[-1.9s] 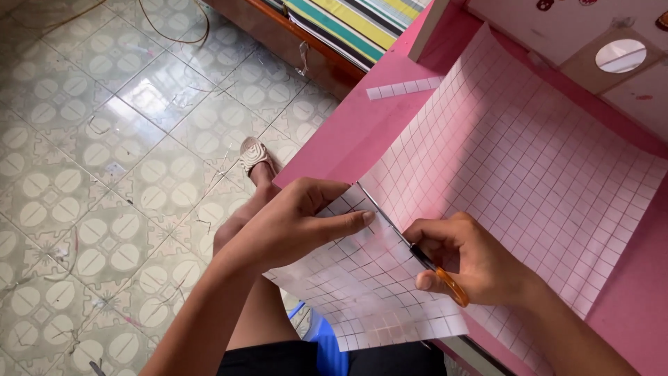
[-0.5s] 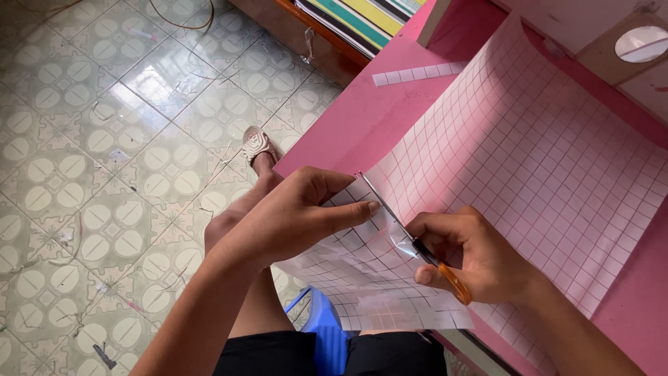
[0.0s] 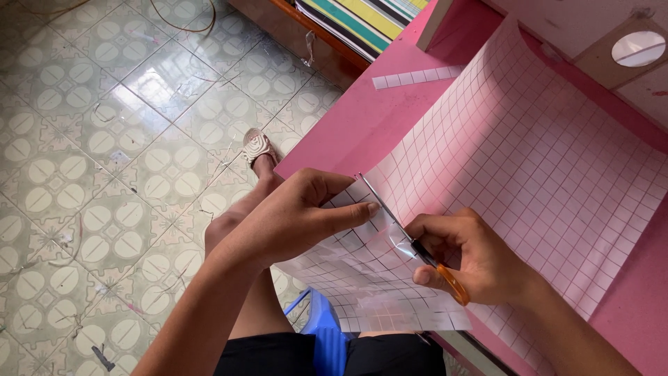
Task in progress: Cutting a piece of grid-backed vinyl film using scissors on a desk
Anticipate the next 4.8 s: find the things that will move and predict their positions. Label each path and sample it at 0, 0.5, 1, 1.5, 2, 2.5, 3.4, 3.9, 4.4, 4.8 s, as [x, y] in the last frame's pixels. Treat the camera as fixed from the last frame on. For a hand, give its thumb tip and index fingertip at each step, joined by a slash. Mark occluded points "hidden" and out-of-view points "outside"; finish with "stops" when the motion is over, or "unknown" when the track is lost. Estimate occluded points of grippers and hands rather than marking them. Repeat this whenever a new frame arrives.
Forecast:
left hand: [379, 209]/[344, 230] [379, 209]/[335, 225] [378, 211]/[334, 225] [378, 210]/[330, 223] [377, 212]/[325, 222] [367, 209]/[317, 218] [371, 212]/[322, 223] stops

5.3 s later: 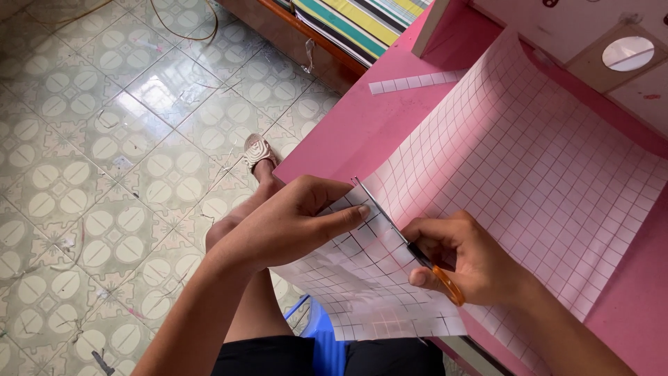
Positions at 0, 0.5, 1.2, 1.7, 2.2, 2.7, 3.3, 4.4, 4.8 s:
left hand: [371, 213]/[327, 228] [375, 216]/[336, 234] [374, 216]/[340, 237] [374, 216]/[335, 236] [373, 217]/[331, 233] [374, 216]/[328, 232] [373, 214]/[329, 229] [374, 215]/[325, 226] [373, 212]/[332, 233]

